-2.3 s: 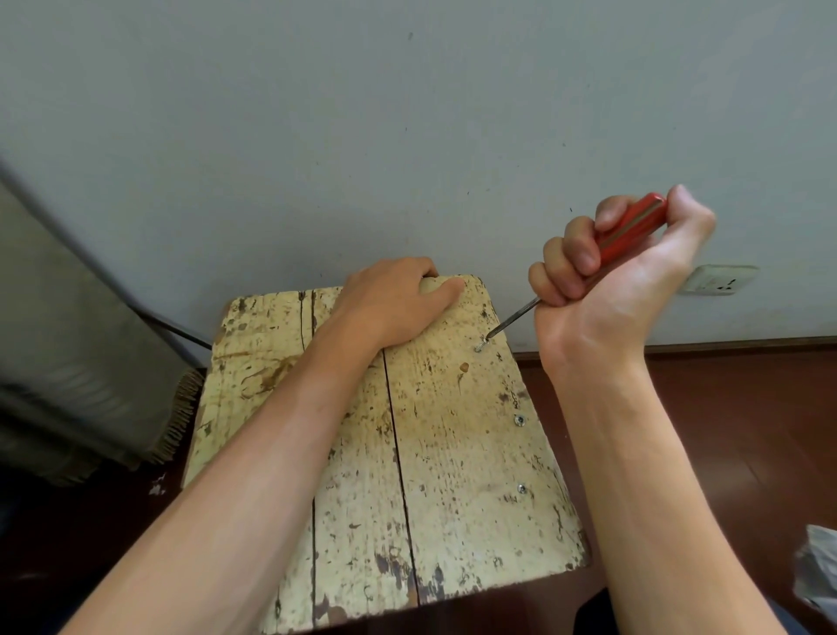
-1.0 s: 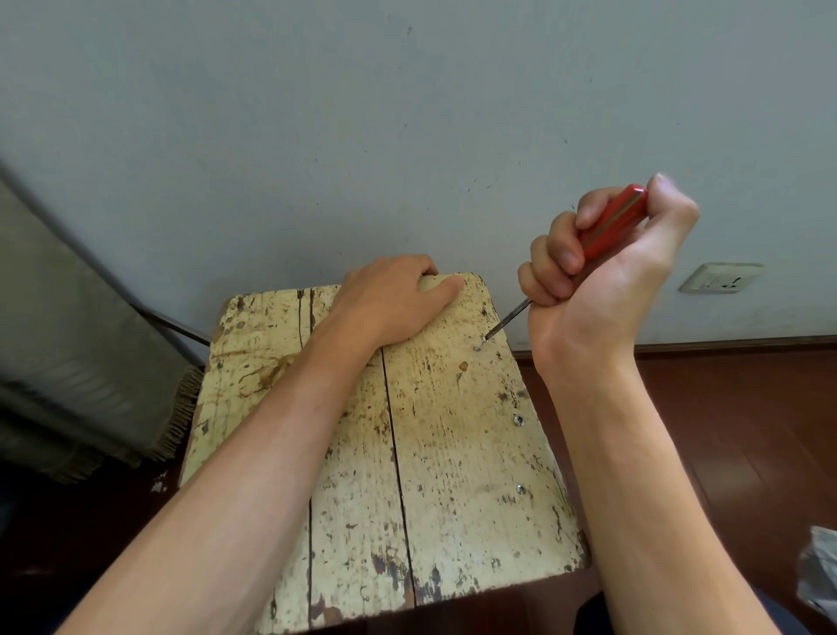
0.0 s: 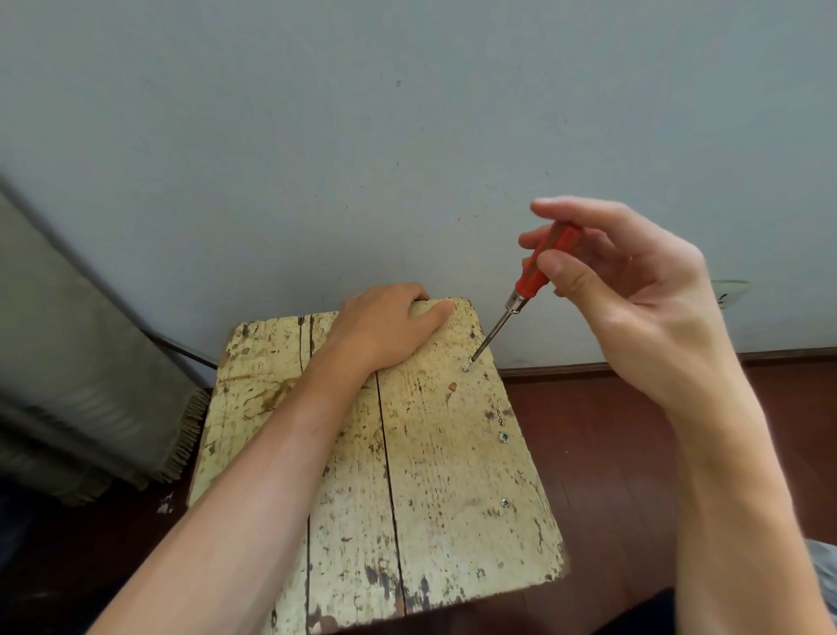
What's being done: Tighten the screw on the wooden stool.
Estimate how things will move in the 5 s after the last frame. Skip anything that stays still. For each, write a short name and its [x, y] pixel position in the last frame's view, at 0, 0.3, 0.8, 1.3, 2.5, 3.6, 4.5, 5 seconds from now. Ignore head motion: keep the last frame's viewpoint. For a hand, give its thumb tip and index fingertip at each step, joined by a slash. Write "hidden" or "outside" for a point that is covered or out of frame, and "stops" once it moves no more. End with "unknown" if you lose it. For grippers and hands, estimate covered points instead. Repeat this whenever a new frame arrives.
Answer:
right hand: [544, 260]/[539, 208] [547, 265]/[539, 226] [550, 266]/[549, 232] [560, 276]/[546, 224] [537, 277]/[541, 223] [538, 283]/[538, 216] [538, 281]/[538, 213] [533, 285]/[538, 220]

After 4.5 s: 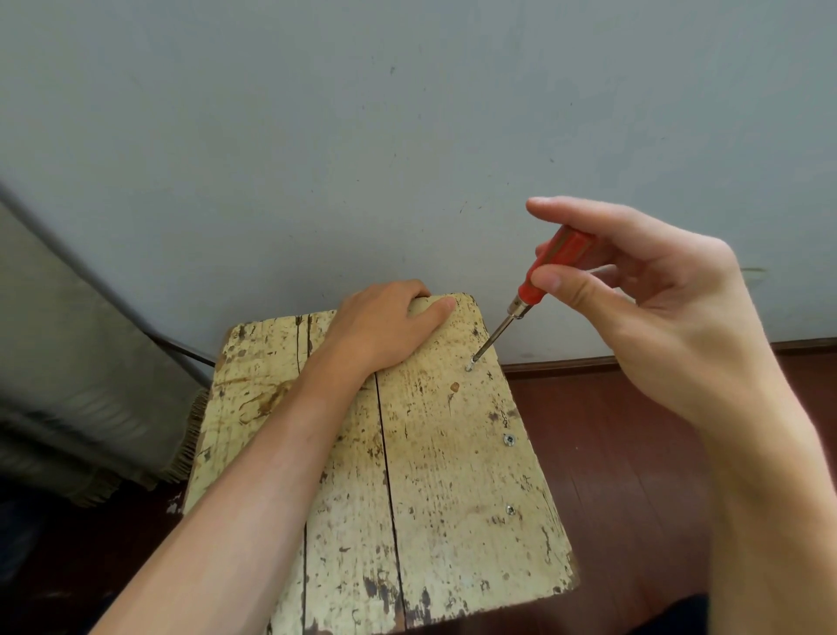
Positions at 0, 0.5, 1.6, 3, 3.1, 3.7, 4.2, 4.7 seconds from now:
right hand: [541, 275]/[540, 201] [536, 279]/[541, 209] [555, 283]/[545, 197] [528, 283]/[536, 210] [524, 283]/[536, 209] [536, 284]/[541, 209] [548, 291]/[540, 205] [526, 289]/[529, 226]

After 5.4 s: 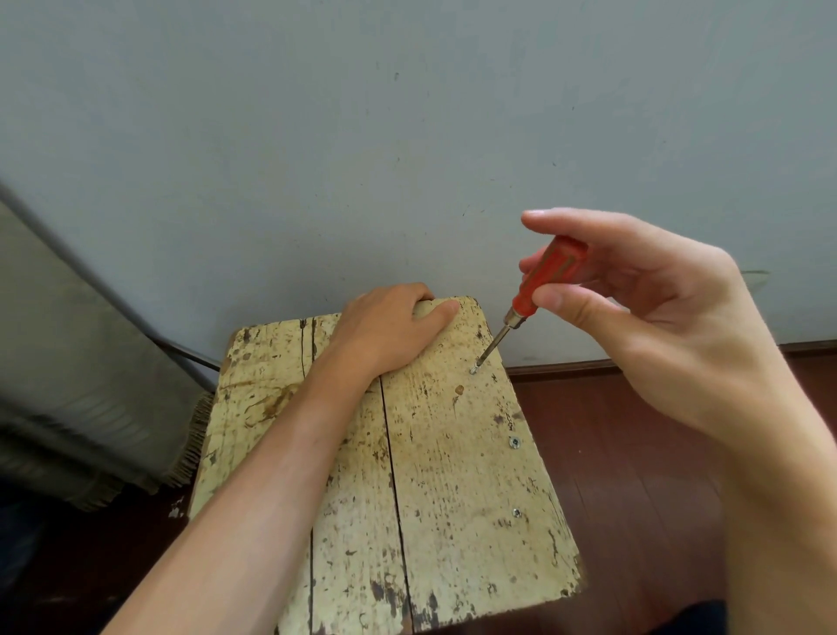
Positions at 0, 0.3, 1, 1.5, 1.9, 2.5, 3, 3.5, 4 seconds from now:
right hand: [540, 294]/[530, 222] [535, 295]/[528, 230] [540, 295]/[545, 236] [564, 289]/[554, 215] [545, 287]/[545, 228] [551, 290]/[543, 216] [556, 291]/[547, 210] [551, 294]/[543, 221] [557, 293]/[545, 212]

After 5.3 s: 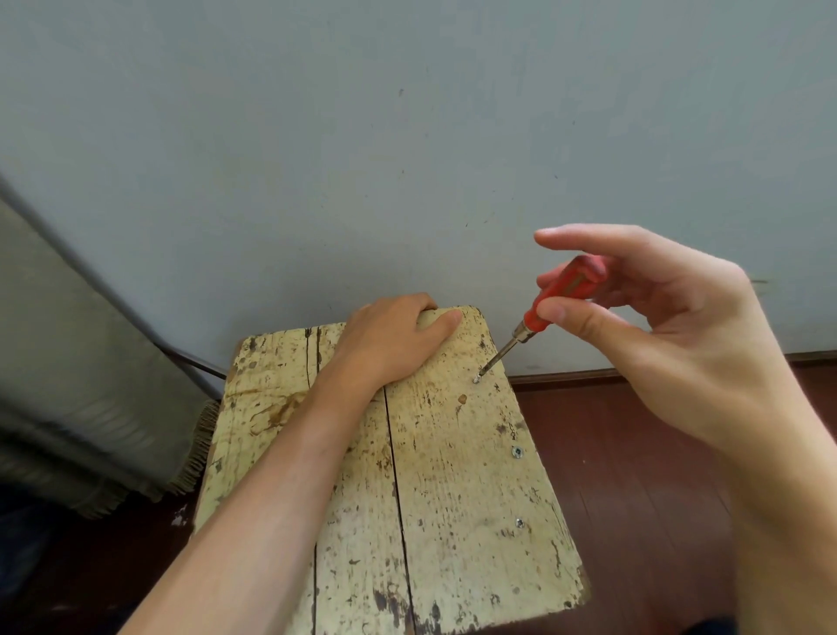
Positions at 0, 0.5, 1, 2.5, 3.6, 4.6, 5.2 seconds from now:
right hand: [547, 308]/[544, 244] [554, 311]/[540, 239] [534, 306]/[533, 235] [547, 299]/[535, 229] [550, 311]/[538, 247] [544, 309]/[539, 253] [557, 309]/[536, 233]

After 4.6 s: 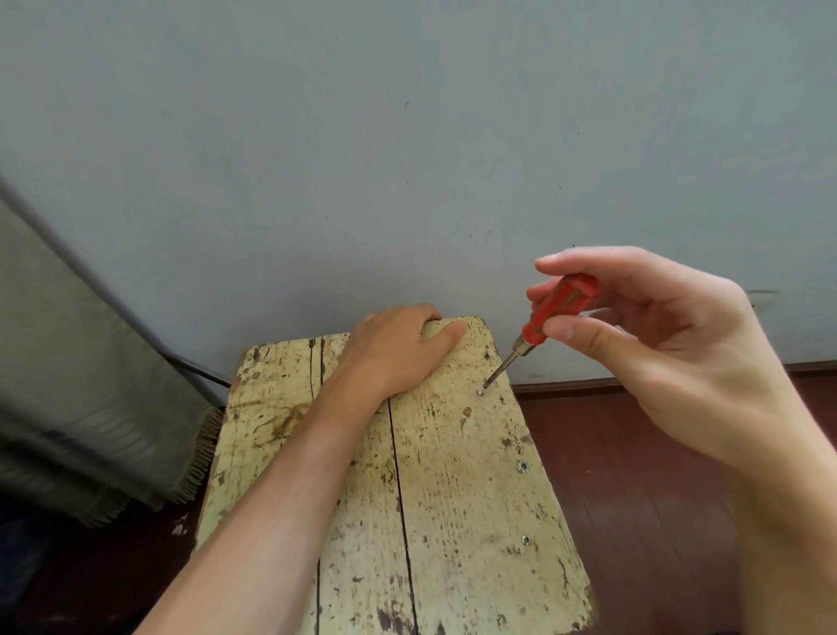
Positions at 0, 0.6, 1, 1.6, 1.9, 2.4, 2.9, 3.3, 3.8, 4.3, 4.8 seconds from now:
red-handled screwdriver: [540, 326] [542, 322] [540, 322] [541, 323] [539, 323] [539, 322] [533, 316] [520, 325] [516, 326] [510, 335] [528, 339]
small silver screw: [481, 390] [483, 390] [484, 391] [483, 390] [483, 391] [483, 391] [482, 390] [483, 393] [475, 409] [480, 420] [483, 422]
right hand: [552, 325]/[547, 269] [565, 324]/[544, 248] [537, 322]/[546, 260] [560, 319]/[543, 255] [536, 318]/[539, 265] [552, 322]/[539, 249] [547, 309]/[531, 239] [537, 316]/[512, 264] [522, 300]/[523, 254] [526, 312]/[514, 245] [522, 321]/[540, 267]

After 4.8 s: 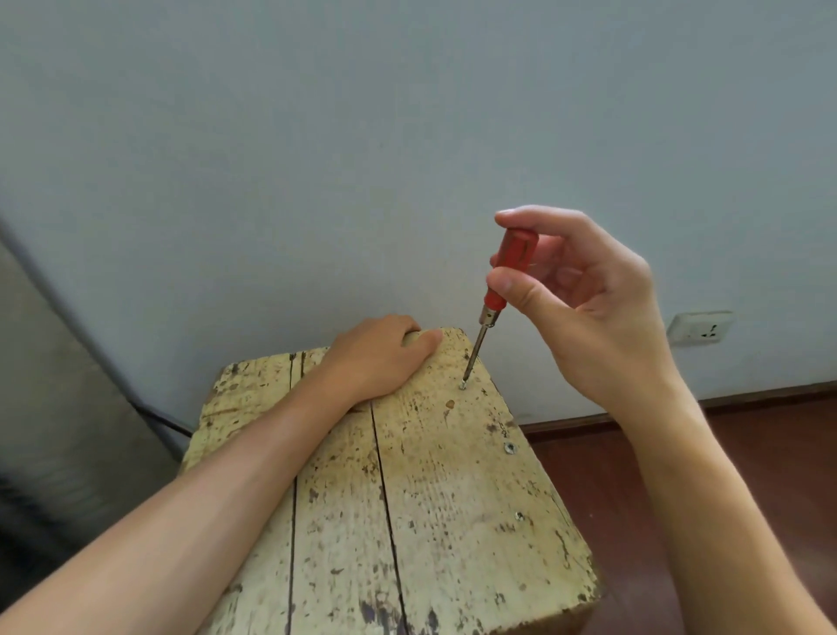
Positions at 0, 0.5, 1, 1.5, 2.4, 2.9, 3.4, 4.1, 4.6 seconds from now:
right hand: [490, 282]/[499, 224] [503, 275]/[492, 211] [503, 285]/[493, 221] [491, 284]/[512, 228] [492, 284]/[502, 232] [508, 288]/[501, 227] [503, 291]/[492, 232] [497, 281]/[511, 227] [515, 280]/[513, 224]

